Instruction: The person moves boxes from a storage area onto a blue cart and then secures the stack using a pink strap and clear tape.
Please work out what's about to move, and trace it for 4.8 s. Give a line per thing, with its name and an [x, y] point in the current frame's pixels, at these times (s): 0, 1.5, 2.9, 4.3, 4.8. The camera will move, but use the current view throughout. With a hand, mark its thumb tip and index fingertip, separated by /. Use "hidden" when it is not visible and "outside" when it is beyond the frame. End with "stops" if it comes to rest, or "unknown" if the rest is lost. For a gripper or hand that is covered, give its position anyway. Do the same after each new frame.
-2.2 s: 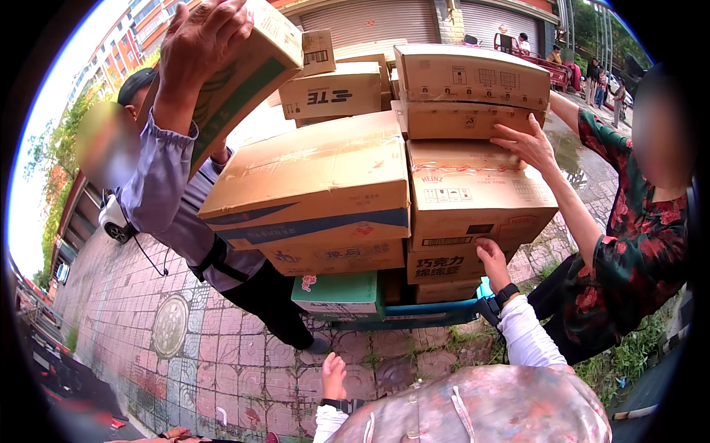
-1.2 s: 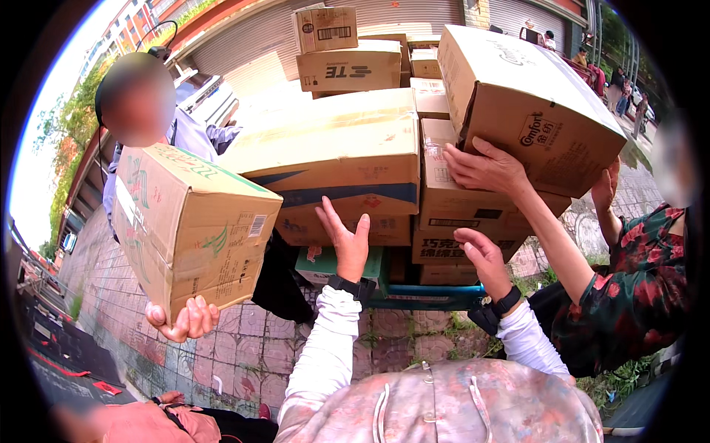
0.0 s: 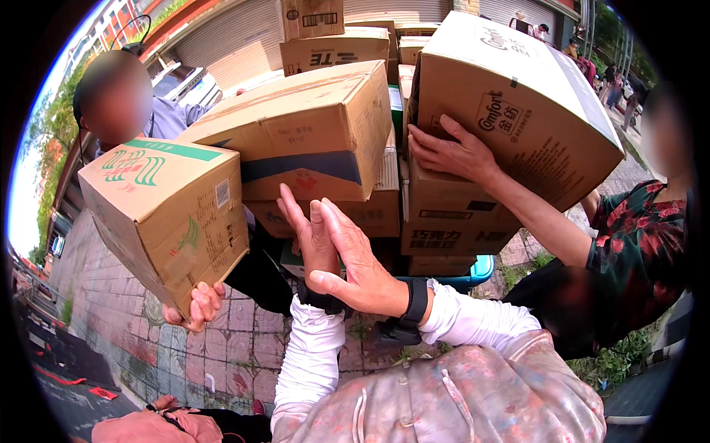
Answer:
left hand: [312, 207]/[282, 188] [341, 272]/[338, 255] [336, 307]/[331, 291] [320, 320]/[317, 306] [309, 323]/[307, 309]
right hand: [321, 275]/[330, 205] [443, 279]/[438, 265] [423, 280]/[417, 268] [391, 281]/[385, 268] [370, 284]/[365, 270]

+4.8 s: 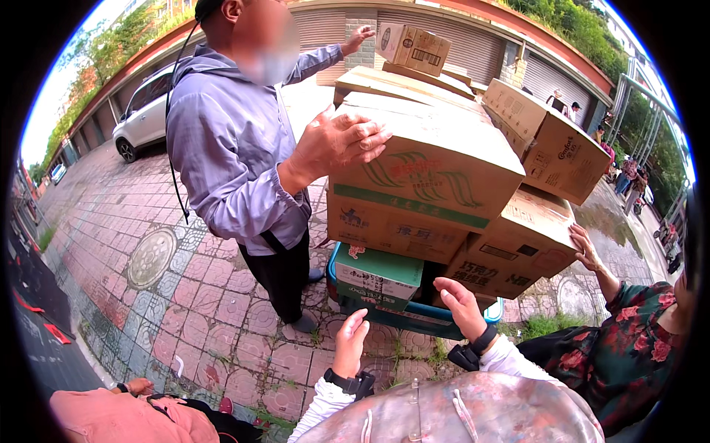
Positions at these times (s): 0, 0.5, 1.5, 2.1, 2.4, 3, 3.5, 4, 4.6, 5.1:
left hand: [367, 323]/[365, 310] [371, 313]/[369, 299] [451, 228]/[431, 193] [450, 233]/[431, 195] [442, 234]/[424, 197] [447, 234]/[431, 196] [440, 232]/[426, 195] [451, 230]/[443, 195] [494, 255]/[499, 223] [517, 257]/[520, 229]
right hand: [443, 293]/[438, 281] [461, 288]/[456, 275] [493, 290]/[489, 280] [488, 294]/[483, 284] [488, 300]/[484, 291] [500, 282]/[495, 271] [500, 267]/[494, 254] [517, 268]/[512, 256] [539, 271]/[535, 262] [557, 277]/[555, 267]

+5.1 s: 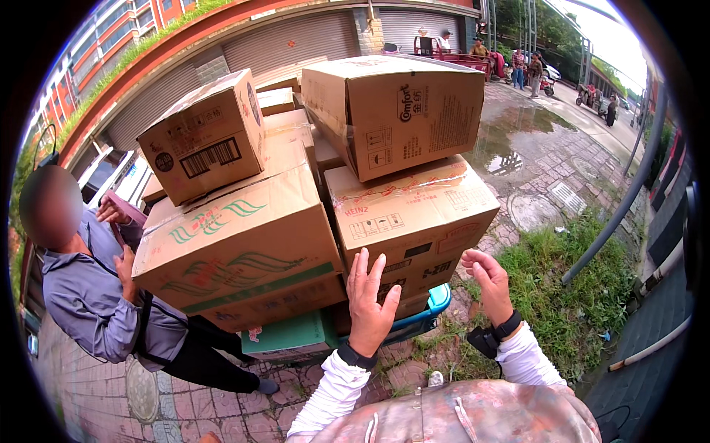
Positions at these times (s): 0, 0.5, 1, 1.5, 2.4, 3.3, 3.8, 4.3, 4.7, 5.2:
pink strap with a white tie end: [122, 208] [122, 208] [122, 208] [122, 208] [122, 208] [229, 217] [408, 143] [488, 123] [478, 65] [421, 81]
left hand: [396, 289]/[381, 257] [392, 244]/[371, 218] [355, 255]/[320, 252] [355, 250]/[327, 244] [312, 264]/[290, 266] [326, 270]/[302, 277] [445, 222]/[438, 216] [494, 169]/[490, 173] [486, 204]/[471, 183] [475, 200]/[453, 191]
right hand: [474, 266]/[468, 253] [501, 199]/[498, 187] [486, 193]/[464, 194] [479, 190]/[458, 197] [482, 197]/[460, 199] [471, 205]/[453, 210] [466, 208]/[451, 208] [503, 155]/[479, 152] [506, 66]/[508, 74] [446, 114]/[443, 121]

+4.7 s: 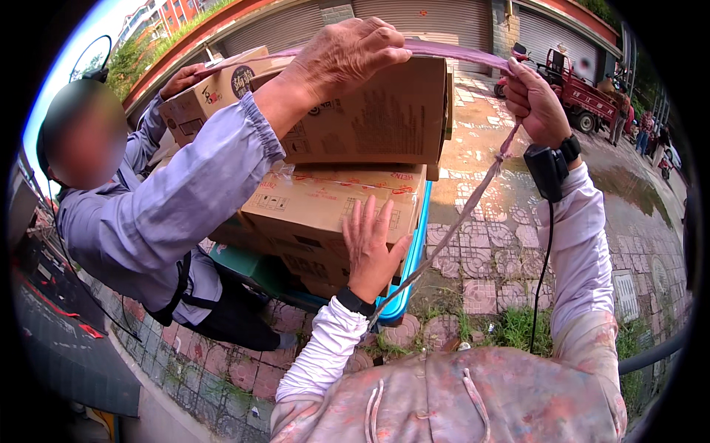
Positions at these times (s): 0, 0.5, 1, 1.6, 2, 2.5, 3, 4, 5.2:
pink strap with a white tie end: [466, 55] [463, 69] [442, 87] [451, 75] [439, 98] [458, 89] [422, 110] [435, 134] [411, 155]
left hand: [407, 239]/[392, 205] [394, 228]/[374, 206] [392, 239]/[363, 222] [415, 247]/[355, 244] [427, 241]/[355, 248] [420, 241]/[358, 257] [409, 250]/[369, 256] [402, 278]/[395, 284] [444, 233]/[430, 230]
right hand: [511, 60]/[513, 73] [454, 119]/[452, 128] [430, 138]/[426, 145] [435, 138]/[433, 147] [424, 145]/[418, 153] [445, 156]/[440, 170] [413, 168]/[408, 175] [426, 192]/[427, 204] [430, 230]/[429, 236]

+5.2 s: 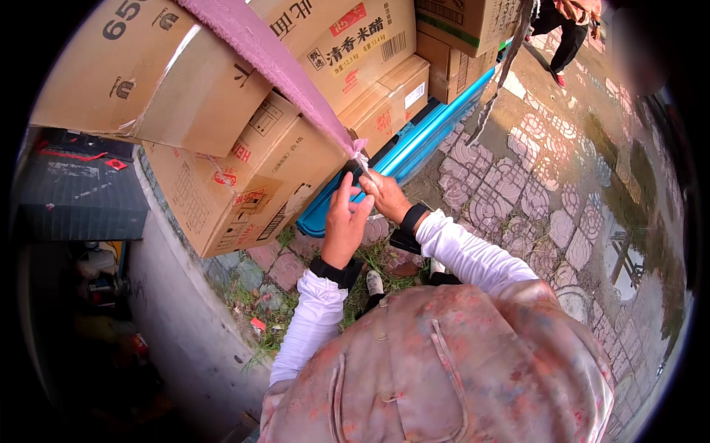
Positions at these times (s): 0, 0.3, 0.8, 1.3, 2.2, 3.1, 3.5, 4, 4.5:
pink strap with a white tie end: [294, 83] [252, 112] [226, 173] [234, 194] [233, 180] [230, 190] [241, 182] [241, 205] [244, 198]
left hand: [365, 200]/[356, 182] [366, 172]/[364, 173] [353, 173]/[357, 179] [353, 181]/[356, 187] [351, 163]/[354, 166] [354, 160]/[358, 165] [361, 161]/[364, 165] [368, 179]/[369, 183] [368, 169]/[368, 173]
right hand: [362, 180]/[363, 184] [389, 198]/[391, 197] [379, 166]/[377, 162] [358, 196]/[349, 196] [370, 158]/[365, 163] [382, 142]/[369, 136] [396, 133]/[374, 127] [388, 141]/[350, 145] [373, 149]/[362, 153]

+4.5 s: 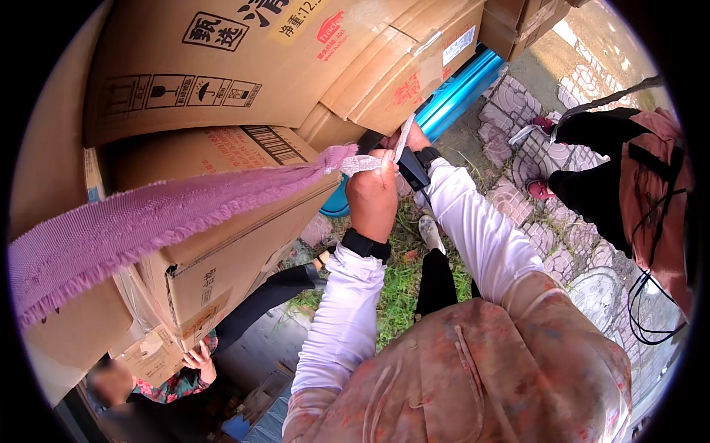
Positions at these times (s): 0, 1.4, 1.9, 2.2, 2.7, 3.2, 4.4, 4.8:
pink strap with a white tie end: [233, 199] [227, 254] [231, 264] [240, 291] [258, 294] [218, 212] [194, 54] hidden
left hand: [391, 156]/[392, 158] [353, 167]/[349, 158] [351, 167]/[348, 157] [345, 163]/[342, 158] [343, 154]/[343, 146] [371, 185]/[356, 169] [313, 336]/[285, 332] [117, 320]/[111, 249]
right hand: [401, 106]/[386, 110] [359, 179]/[350, 184] [372, 152]/[366, 151] [359, 153]/[351, 154] [361, 140]/[354, 140] [476, 140]/[481, 147] [545, 328]/[547, 332] [524, 366]/[534, 377]

